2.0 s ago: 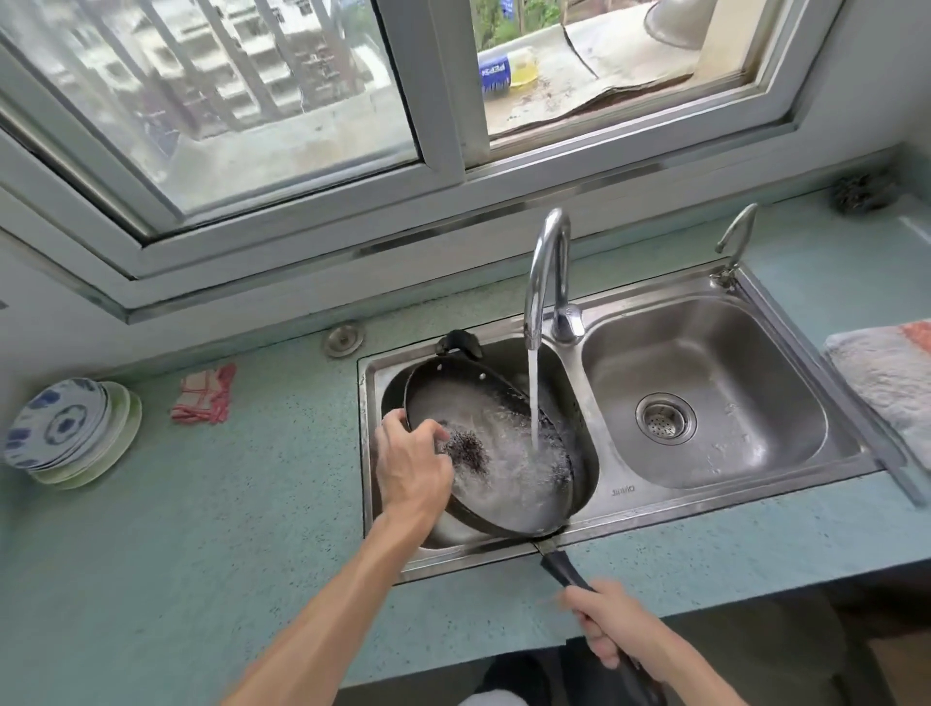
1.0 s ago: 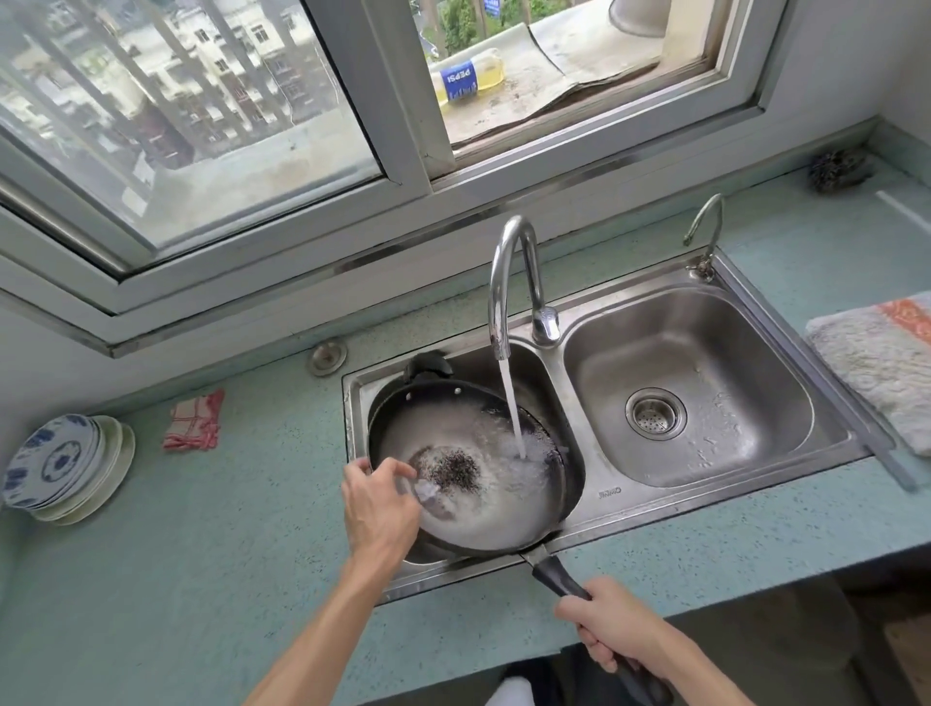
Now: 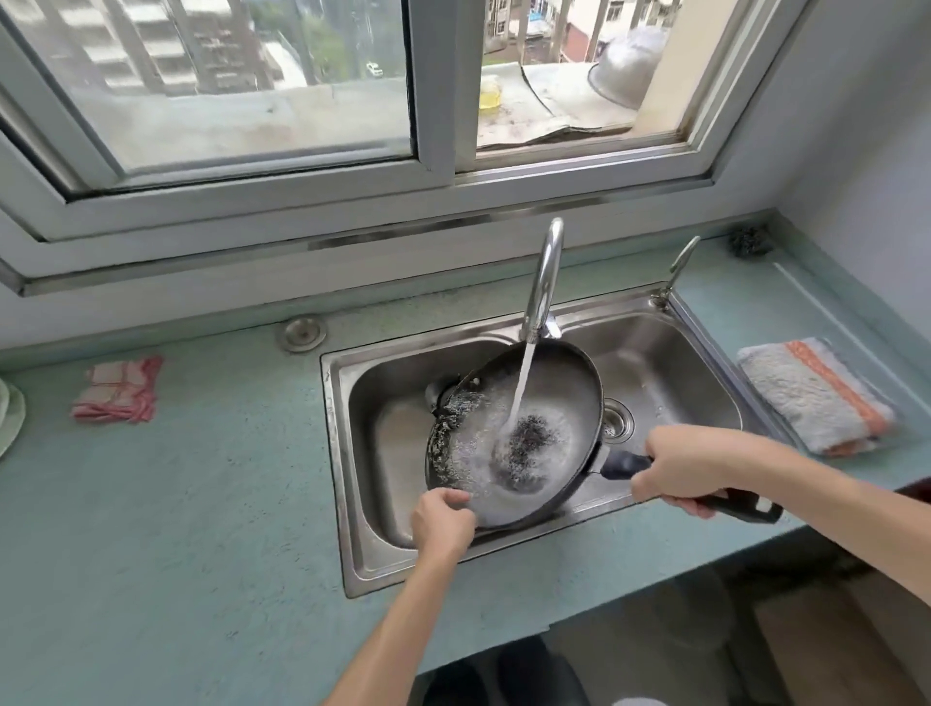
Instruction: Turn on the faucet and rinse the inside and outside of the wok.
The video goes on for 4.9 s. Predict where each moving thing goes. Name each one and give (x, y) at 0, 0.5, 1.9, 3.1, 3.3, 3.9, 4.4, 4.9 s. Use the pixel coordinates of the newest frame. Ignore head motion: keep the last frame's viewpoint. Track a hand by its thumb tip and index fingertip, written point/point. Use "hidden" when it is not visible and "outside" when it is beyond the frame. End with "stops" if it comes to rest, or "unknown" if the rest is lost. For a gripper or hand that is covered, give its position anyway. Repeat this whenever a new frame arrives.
black wok with long handle: (515, 434) (518, 418) (461, 419) (482, 389) (492, 388) (503, 405) (519, 410) (516, 405)
left hand: (473, 522)/(473, 498) (512, 521)/(505, 499) (397, 467)/(392, 474) (431, 388)/(434, 408) (422, 405)/(422, 414) (429, 493)/(423, 489) (455, 501)/(428, 492) (473, 491)/(472, 488)
right hand: (648, 491)/(669, 505) (649, 451)/(675, 471) (607, 464)/(620, 459) (606, 448)/(619, 447) (619, 438)/(641, 439) (660, 424)/(674, 421) (671, 353)/(667, 358) (638, 335)/(635, 345)

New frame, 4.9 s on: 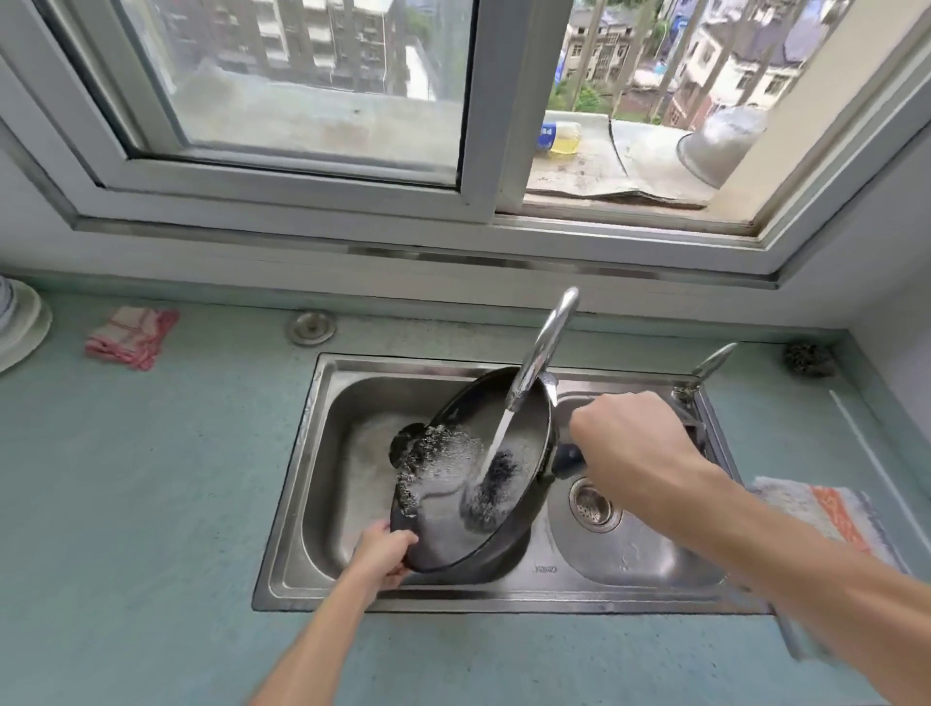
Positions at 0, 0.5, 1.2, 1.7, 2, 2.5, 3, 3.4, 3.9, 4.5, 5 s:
black wok with long handle: (473, 470) (451, 463) (412, 512) (428, 498) (445, 488) (453, 477) (458, 478) (472, 499) (441, 474) (485, 474) (500, 479)
left hand: (412, 541)/(413, 537) (401, 552)/(400, 523) (338, 439)/(330, 433) (402, 378)/(385, 396) (414, 421)/(406, 403) (399, 485)/(380, 480) (378, 518)/(361, 528) (389, 524)/(390, 535) (337, 493)/(350, 495) (439, 417)/(438, 419) (485, 414)/(489, 422)
right hand: (610, 443)/(599, 455) (583, 429)/(582, 438) (550, 599)/(572, 588) (536, 614)/(554, 610) (538, 601)/(565, 629) (534, 589)/(568, 625) (539, 583)/(552, 621) (547, 608)/(570, 641) (519, 602)/(552, 620) (538, 625)/(568, 643) (540, 623)/(557, 643)

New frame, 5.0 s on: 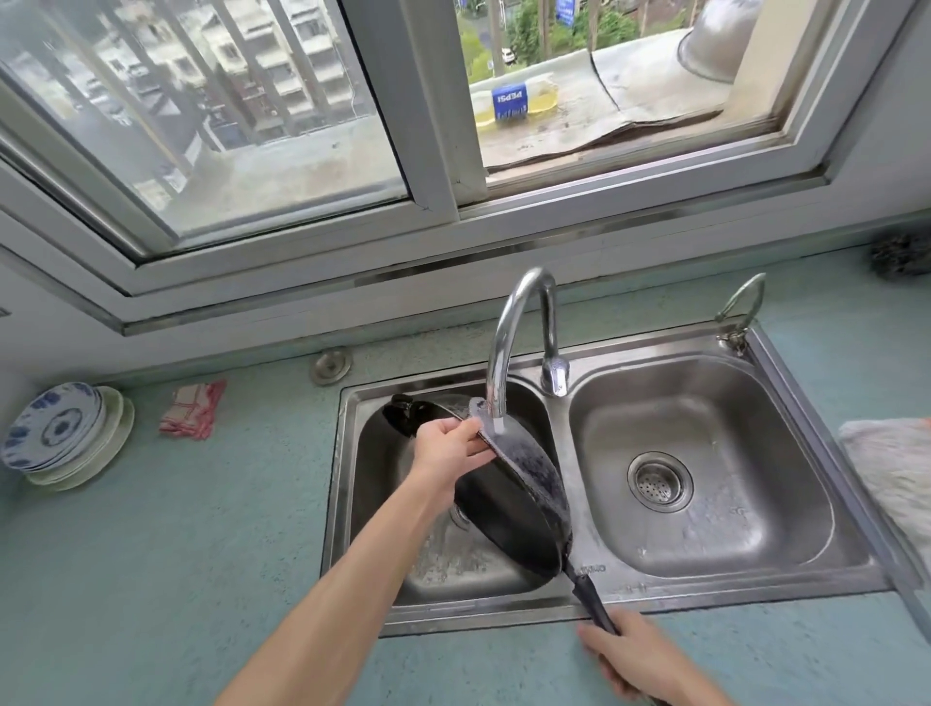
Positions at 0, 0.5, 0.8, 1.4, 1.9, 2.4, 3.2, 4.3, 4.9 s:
black wok with long handle: (508, 488) (512, 478) (485, 474) (435, 461) (406, 438) (412, 441) (487, 508) (568, 536) (509, 509)
left hand: (479, 423)/(486, 430) (477, 429)/(478, 434) (435, 458)/(437, 458) (371, 501)/(373, 494) (352, 461)/(348, 451) (359, 469)/(354, 459) (389, 529)/(413, 533) (479, 474)/(501, 495) (421, 471)/(446, 484)

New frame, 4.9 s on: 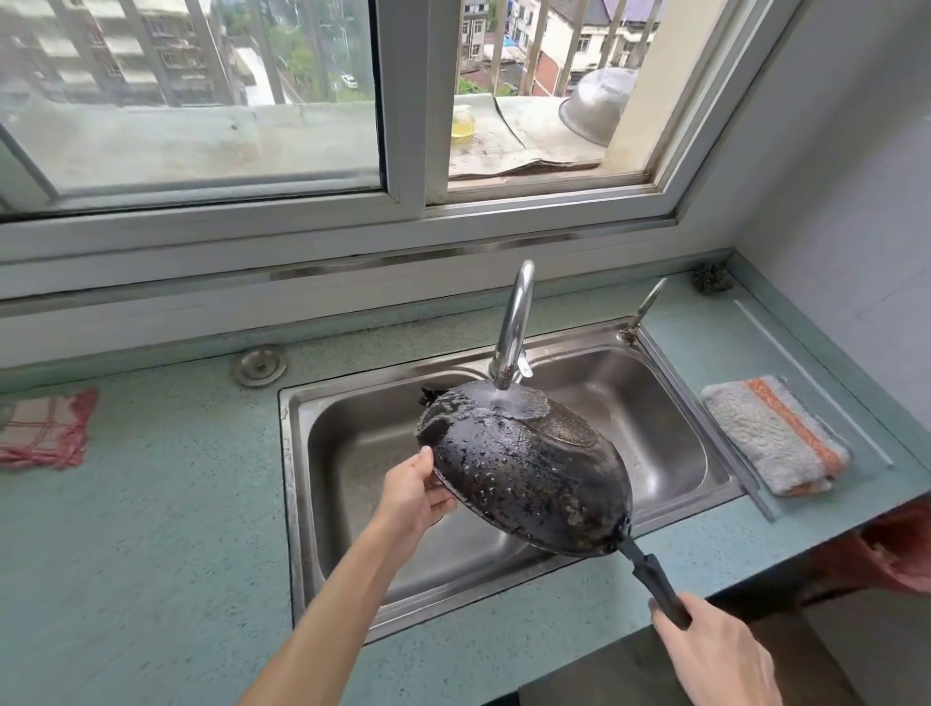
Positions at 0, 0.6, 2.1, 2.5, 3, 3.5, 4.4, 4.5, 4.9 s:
black wok with long handle: (525, 469) (469, 467) (427, 453) (388, 427) (336, 431) (360, 419) (355, 428) stops
left hand: (430, 450)/(458, 458) (368, 500)/(395, 501) (382, 438)/(405, 425) (415, 569)/(439, 584) (438, 495)/(457, 514) (430, 492)/(440, 509) (424, 512)/(436, 527) stops
right hand: (648, 592)/(660, 613) (607, 549)/(629, 566) (555, 550)/(597, 572) (503, 576)/(537, 579) (457, 593)/(473, 590) (435, 571)/(444, 570) (561, 411)/(539, 376) (555, 412)/(529, 373) (550, 428)/(529, 398)

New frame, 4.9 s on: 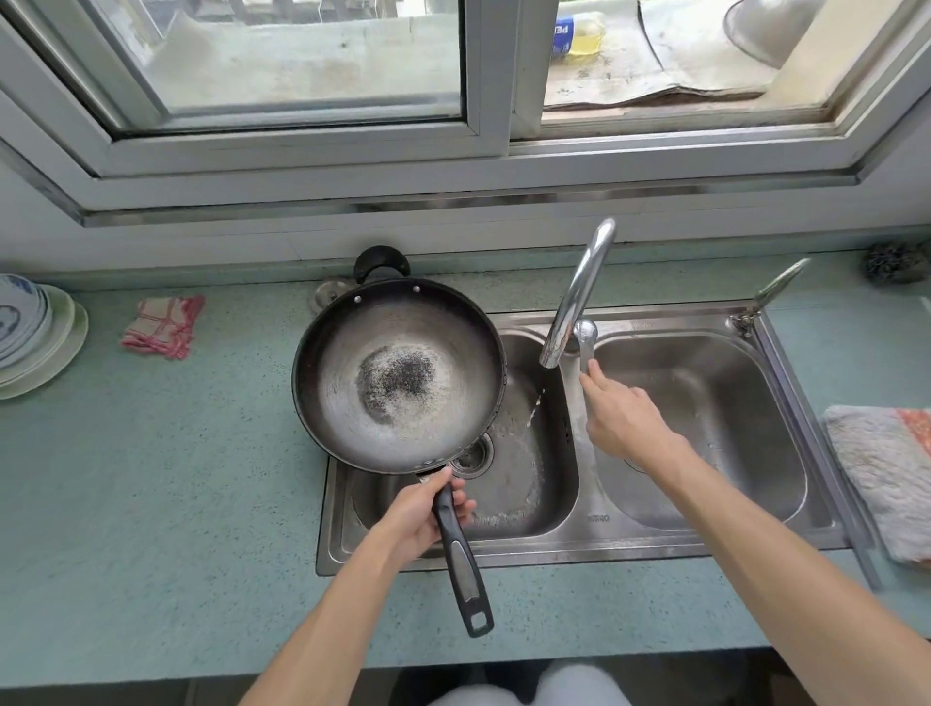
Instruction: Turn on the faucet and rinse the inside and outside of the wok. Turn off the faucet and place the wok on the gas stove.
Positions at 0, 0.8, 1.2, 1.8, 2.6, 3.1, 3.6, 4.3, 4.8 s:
black wok with long handle: (400, 376) (412, 415) (393, 429) (403, 450) outside outside hidden hidden hidden
left hand: (454, 473)/(464, 487) (376, 475)/(380, 475) (358, 508)/(345, 494) (388, 534)/(325, 512) outside outside unknown
right hand: (604, 417)/(589, 378) (459, 576)/(479, 605) (459, 604)/(488, 638) (492, 671)/(527, 662) outside outside unknown

